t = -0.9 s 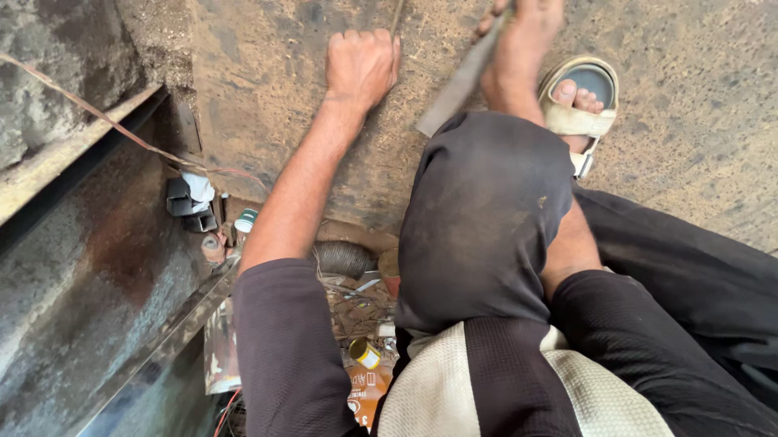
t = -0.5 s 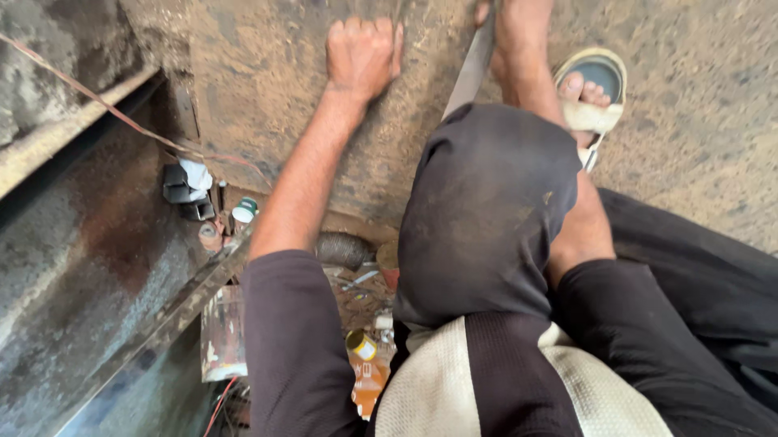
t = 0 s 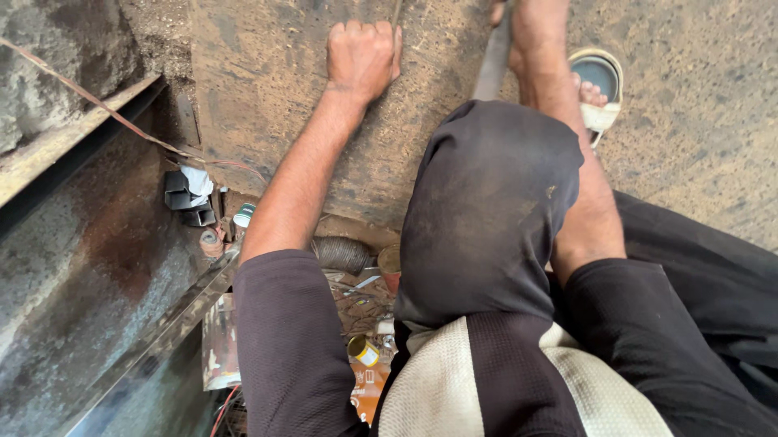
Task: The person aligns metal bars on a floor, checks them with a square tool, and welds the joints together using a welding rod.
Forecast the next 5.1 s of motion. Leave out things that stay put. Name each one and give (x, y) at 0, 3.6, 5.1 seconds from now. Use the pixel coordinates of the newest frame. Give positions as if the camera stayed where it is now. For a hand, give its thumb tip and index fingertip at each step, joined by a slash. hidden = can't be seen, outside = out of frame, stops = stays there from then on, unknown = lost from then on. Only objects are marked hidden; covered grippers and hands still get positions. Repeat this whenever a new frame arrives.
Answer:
steel try square: (494, 55) (606, 4) (406, 11)
left hand: (397, 28)/(377, 39) (394, 55)/(361, 41) (378, 68)/(372, 57)
right hand: outside outside (435, 41)/(443, 21)

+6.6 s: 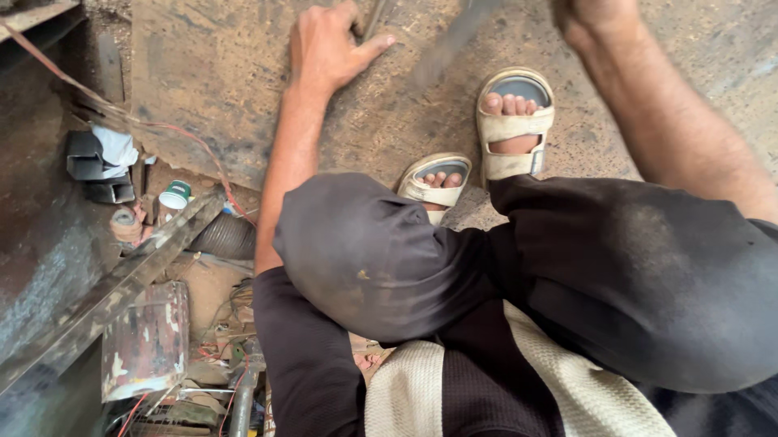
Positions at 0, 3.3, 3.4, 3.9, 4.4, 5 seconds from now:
left hand: (394, 35)/(354, 33) outside outside outside outside outside

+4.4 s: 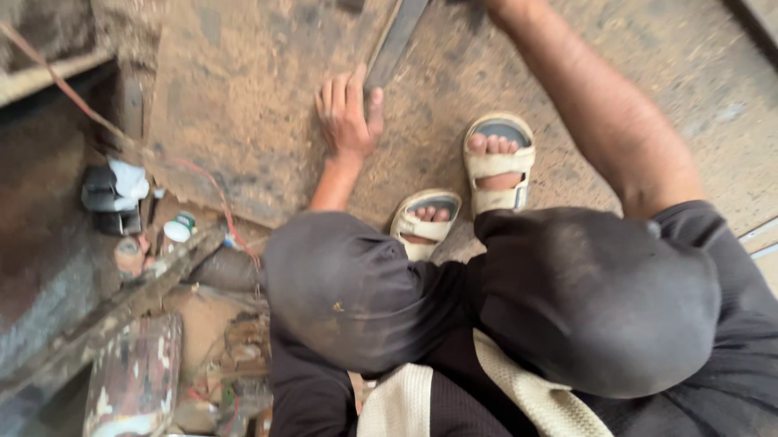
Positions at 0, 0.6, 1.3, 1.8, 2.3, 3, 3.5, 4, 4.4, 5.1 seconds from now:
steel try square: (401, 34) (550, 46) (726, 60) (750, 25) outside outside outside outside outside outside
left hand: (377, 91)/(361, 68) (355, 67)/(339, 79) (344, 59)/(331, 72) (294, 67)/(274, 64) (267, 39)/(252, 45) (341, 55)/(331, 67) (352, 68)/(343, 79) (337, 65)/(329, 78) (275, 68)/(274, 75) (211, 22)/(178, 19)
right hand: outside outside (696, 121)/(695, 145) (694, 77)/(687, 111) outside outside outside outside (462, 11)/(480, 3) outside

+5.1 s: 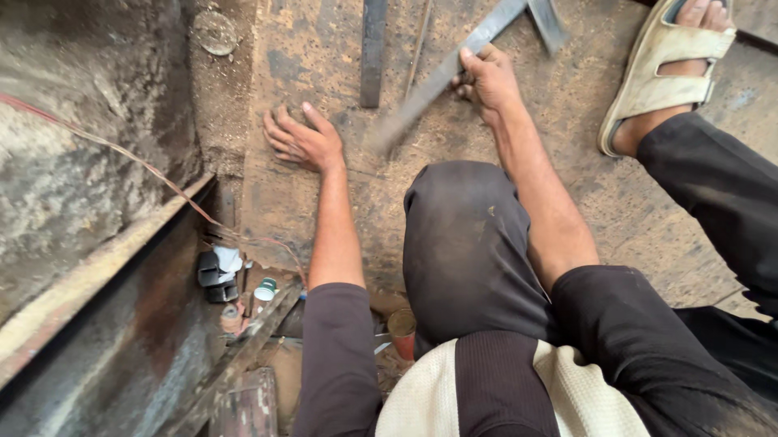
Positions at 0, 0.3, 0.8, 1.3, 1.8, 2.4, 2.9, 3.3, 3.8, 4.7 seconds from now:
steel try square: (459, 61) (444, 66) (424, 72) (422, 88) (429, 96) (427, 94) (423, 107) (422, 94) (422, 75) (428, 34)
left hand: (305, 104)/(280, 106) (305, 109)/(280, 110) (305, 109)/(280, 110) (306, 112)/(282, 113) (315, 112)/(289, 112) (393, 174)/(344, 144) (394, 173)/(343, 148) (395, 170)/(338, 143) (388, 163)/(336, 141) (383, 158)/(333, 137)
right hand: (467, 48)/(466, 55) (442, 58)/(437, 59) (430, 54)/(426, 55) (436, 53)/(438, 57) (447, 54)/(445, 56) (440, 53)/(436, 53) (442, 59)/(441, 65) (437, 52)/(436, 56) (433, 47)/(430, 45) (430, 41)/(428, 38)

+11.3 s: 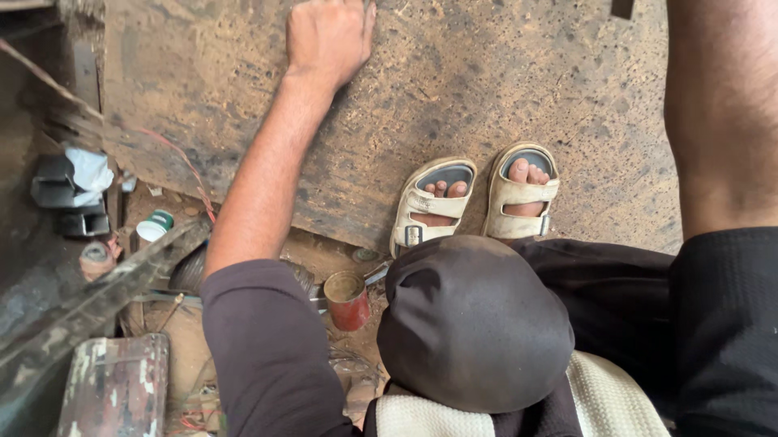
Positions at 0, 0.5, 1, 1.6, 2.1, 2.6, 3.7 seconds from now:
long flat steel bar: hidden hidden (715, 245) (655, 211) (632, 226) (645, 245) outside
left hand: (376, 5)/(349, 15) (353, 53)/(328, 73) (271, 4)/(246, 27) (280, 4)/(256, 12) (329, 55)/(304, 60) outside outside

